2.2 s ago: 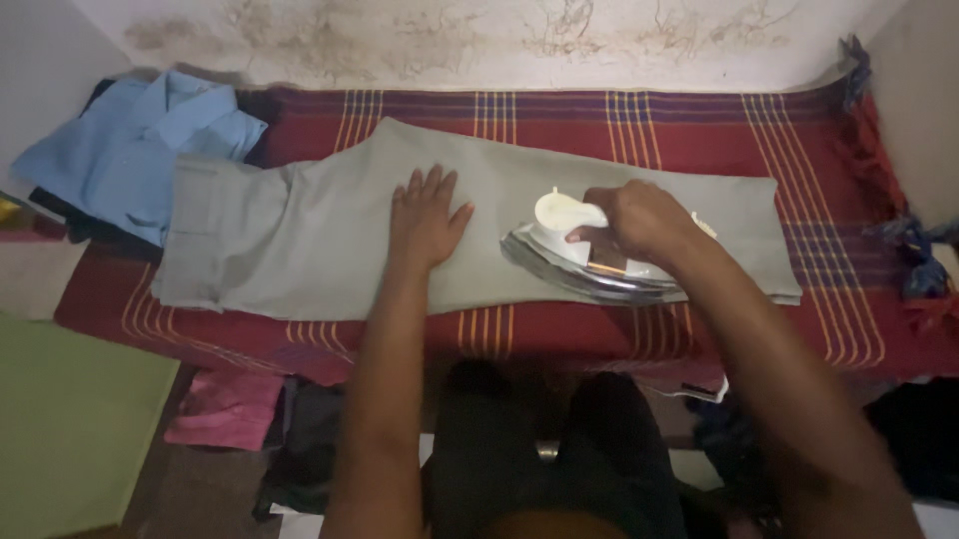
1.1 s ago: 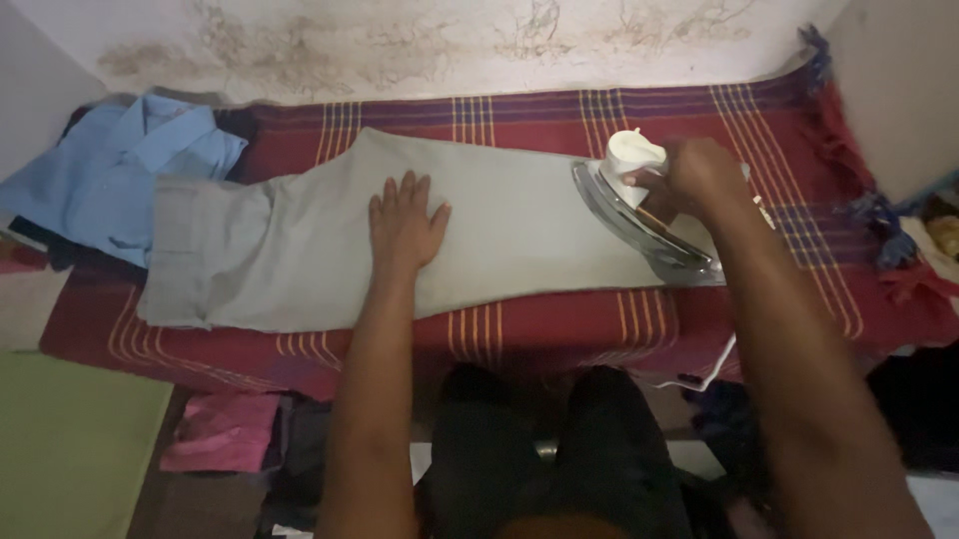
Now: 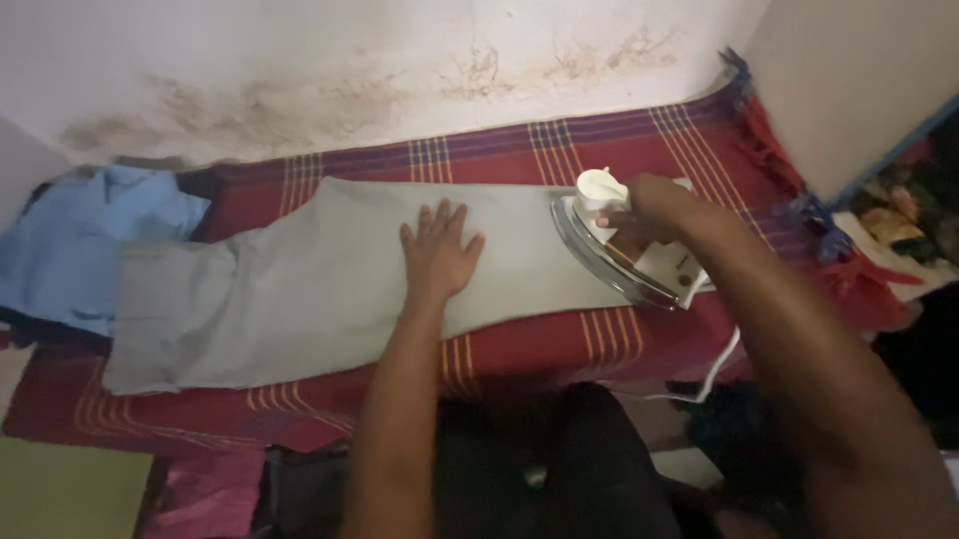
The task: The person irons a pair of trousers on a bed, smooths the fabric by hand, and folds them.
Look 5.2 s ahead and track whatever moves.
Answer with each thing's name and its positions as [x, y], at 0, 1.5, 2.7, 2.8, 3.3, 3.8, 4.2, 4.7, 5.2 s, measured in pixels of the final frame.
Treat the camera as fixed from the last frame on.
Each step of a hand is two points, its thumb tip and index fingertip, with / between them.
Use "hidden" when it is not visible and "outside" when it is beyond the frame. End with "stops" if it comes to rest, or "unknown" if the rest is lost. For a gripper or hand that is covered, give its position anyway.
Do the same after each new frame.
white clothes iron: [629, 244] [611, 235] [533, 242] [525, 233] [468, 212] [440, 217] [439, 241] [432, 227] [489, 272]
left hand: [482, 237]/[460, 206] [467, 241]/[445, 210] [401, 236]/[377, 199] [390, 229]/[367, 192] [364, 211]/[348, 181] [342, 205]/[331, 178] [333, 207]/[320, 179] [321, 204]/[316, 179] [320, 202]/[316, 180]
right hand: [603, 225]/[627, 216] [577, 208]/[603, 187] [493, 220]/[523, 196] [486, 205]/[521, 189] [426, 187]/[453, 164] [395, 197]/[427, 170] [403, 238]/[425, 212] [380, 206]/[409, 189] [455, 267]/[484, 244]

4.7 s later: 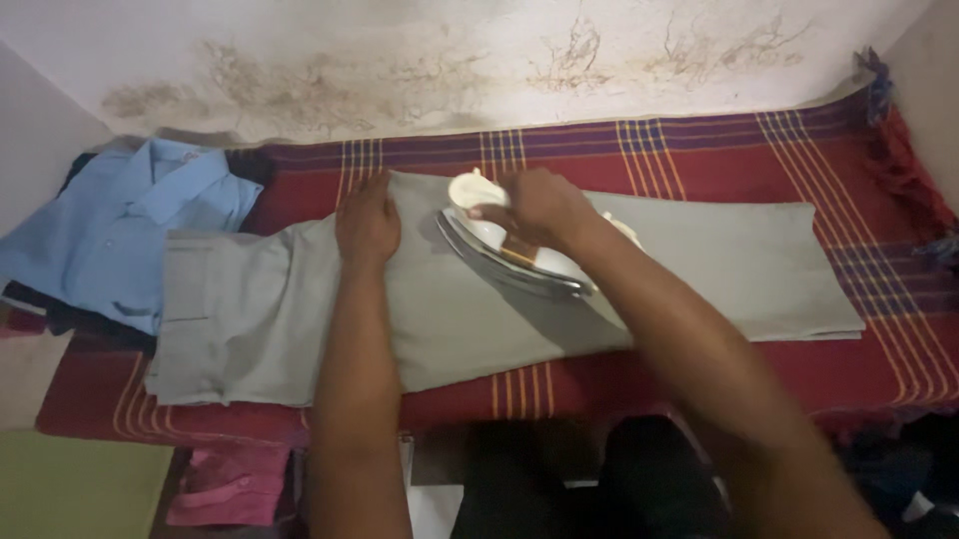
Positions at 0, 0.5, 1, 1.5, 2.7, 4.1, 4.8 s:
white clothes iron: [520, 243] [585, 304] [514, 222] [625, 296] [699, 243] [813, 254] [842, 262]
left hand: [389, 197]/[385, 169] [387, 195]/[383, 170] [383, 196]/[378, 166] [389, 191]/[381, 159] [507, 306]/[478, 257] [593, 276]/[566, 227] [596, 275]/[571, 231]
right hand: [469, 216]/[495, 195] [551, 296]/[578, 268] [471, 202]/[507, 171] [588, 271]/[612, 256] [675, 183]/[703, 174] [780, 194]/[811, 212] [826, 206]/[862, 215]

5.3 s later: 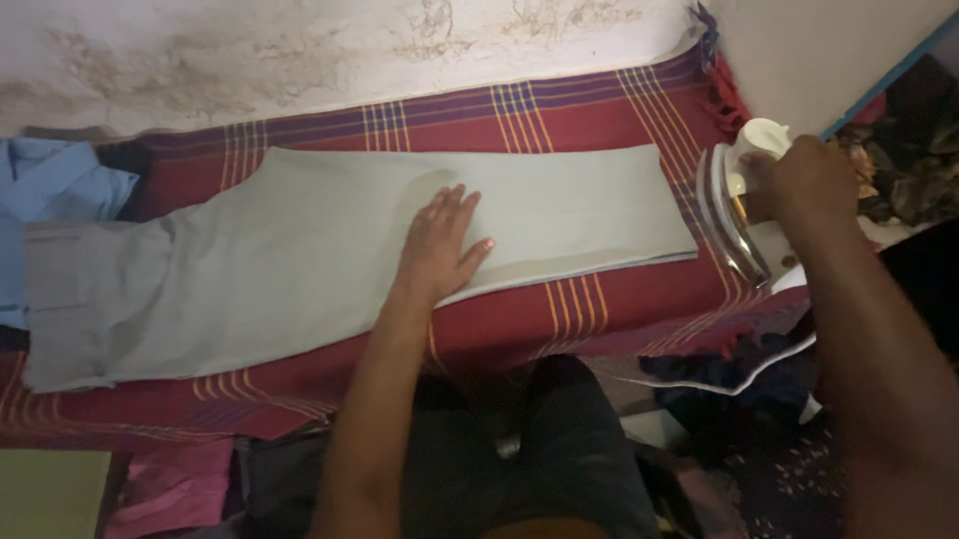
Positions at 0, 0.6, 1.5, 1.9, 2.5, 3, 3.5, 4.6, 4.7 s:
white clothes iron: [757, 207] [735, 200] stops
light grey trousers: [352, 249] [352, 249] [351, 249] [286, 247] [287, 253] [287, 249] [306, 250] [374, 242] [372, 244]
left hand: [490, 243]/[474, 194] [512, 314]/[513, 266] [503, 325]/[496, 273] [323, 248]/[391, 222] [345, 236]/[383, 221] [358, 234]/[392, 221] [396, 235]/[404, 225] [505, 323]/[510, 275] [508, 323]/[517, 280]
right hand: [741, 174]/[786, 179] [662, 208]/[705, 188] [650, 208]/[667, 196] [360, 240]/[365, 194] [458, 279]/[459, 252] [488, 258]/[483, 241] [517, 280]/[521, 241] [674, 208]/[689, 195] [675, 204]/[688, 192]

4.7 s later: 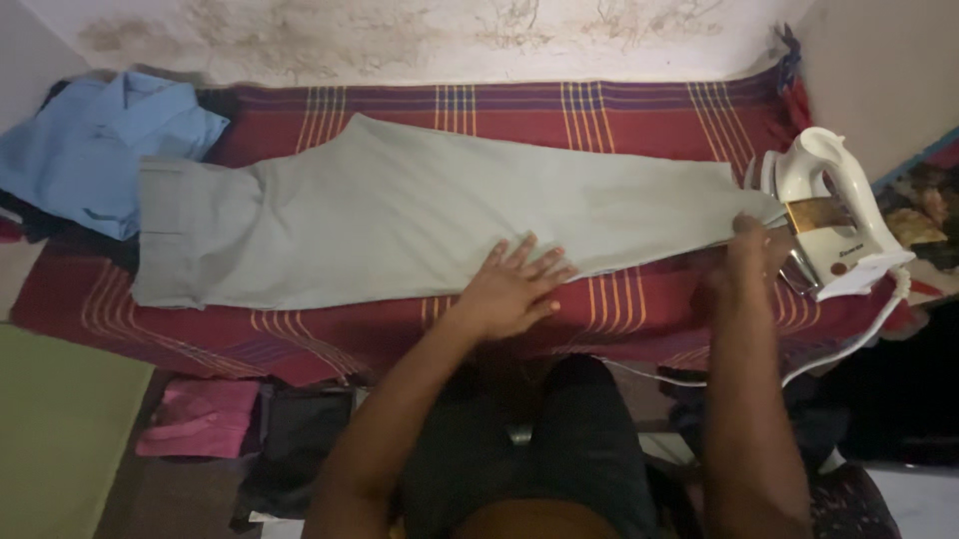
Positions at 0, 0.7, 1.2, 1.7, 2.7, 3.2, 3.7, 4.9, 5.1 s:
light grey trousers: [435, 214] [349, 227] [351, 224] [346, 231] [370, 222] [483, 225] [512, 218] [500, 216] [500, 216]
left hand: [558, 307]/[572, 266] [351, 167]/[399, 154] [397, 188]/[393, 178] [400, 218]/[371, 178] [205, 247]/[166, 257] [295, 203]/[280, 209] [340, 153]/[308, 156] [437, 184]/[408, 145] [438, 179]/[418, 150]
right hand: [742, 214]/[757, 205] [486, 232]/[494, 172] [547, 278]/[542, 249] [535, 272]/[554, 247] [546, 193]/[558, 194] [663, 212]/[677, 223] [622, 220]/[647, 190] [555, 258]/[561, 216] [598, 269]/[605, 236]

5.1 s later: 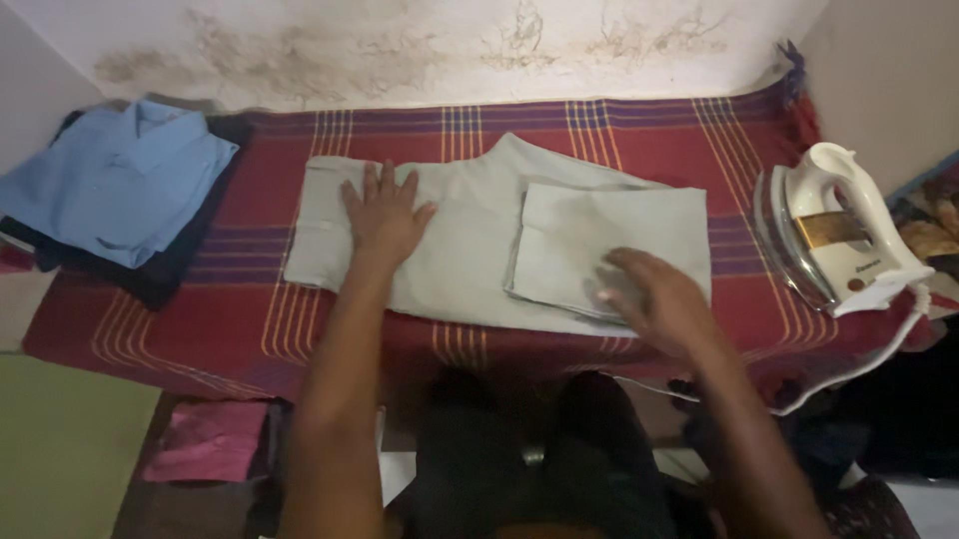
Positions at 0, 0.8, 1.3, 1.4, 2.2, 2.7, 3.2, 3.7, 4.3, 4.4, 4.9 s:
white clothes iron: [833, 231] [833, 231] [833, 231] [833, 231] [833, 231] [822, 238] [820, 249] [831, 261] stops
left hand: [435, 203]/[414, 174] [515, 269]/[500, 281] [500, 276]/[493, 252] [500, 279]/[497, 262] [542, 242]/[527, 218] [578, 242]/[547, 195] [590, 250]/[572, 203] [578, 236]/[561, 198] [427, 174]/[412, 171] [426, 173]/[410, 172] [429, 160]/[416, 148]
right hand: [600, 296]/[605, 261] [533, 202]/[545, 192] [526, 201]/[531, 185] [523, 203]/[529, 182] [614, 322]/[643, 270] [802, 219]/[860, 194] [824, 231]/[835, 247] [665, 214]/[691, 229] [676, 189]/[690, 202] [675, 181]/[690, 195] [672, 179]/[690, 172]

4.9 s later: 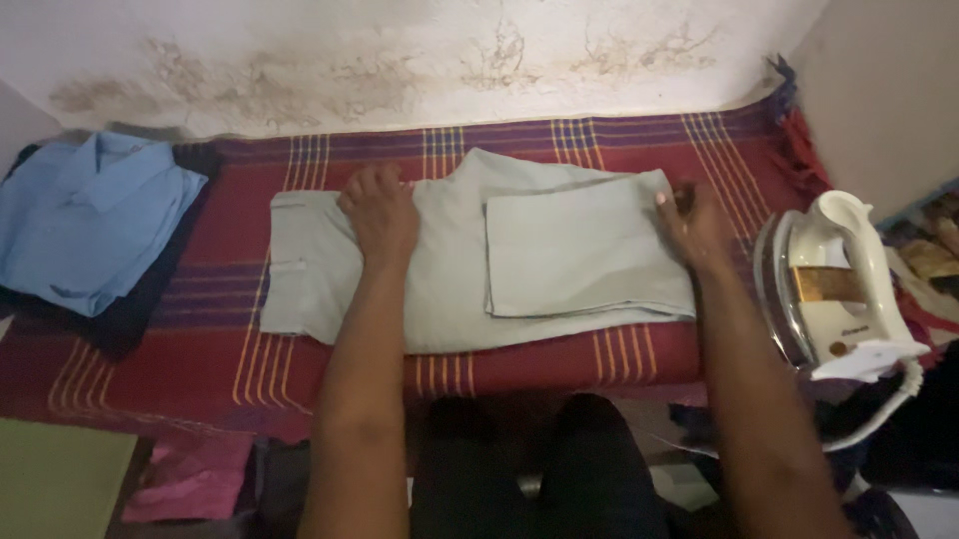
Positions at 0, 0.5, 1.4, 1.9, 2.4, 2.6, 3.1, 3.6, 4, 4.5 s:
white clothes iron: [832, 287] [832, 287] [832, 287] [811, 280] [815, 275] [788, 278] [701, 280] [689, 257] [676, 228] [662, 232]
left hand: [411, 188]/[397, 176] [528, 325]/[528, 277] [496, 329]/[500, 288] [576, 258]/[558, 225] [589, 265]/[564, 218] [588, 264]/[563, 219] [576, 259]/[550, 217] [563, 256]/[536, 214] [545, 252]/[517, 212] [544, 248]/[516, 208]
right hand: [659, 200]/[677, 191] [674, 310]/[667, 285] [614, 356]/[644, 292] [810, 238]/[859, 234] [821, 242]/[827, 251] [793, 261]/[806, 256] [685, 262]/[717, 243] [667, 239]/[689, 216] [652, 196]/[691, 191] [643, 192]/[683, 194]

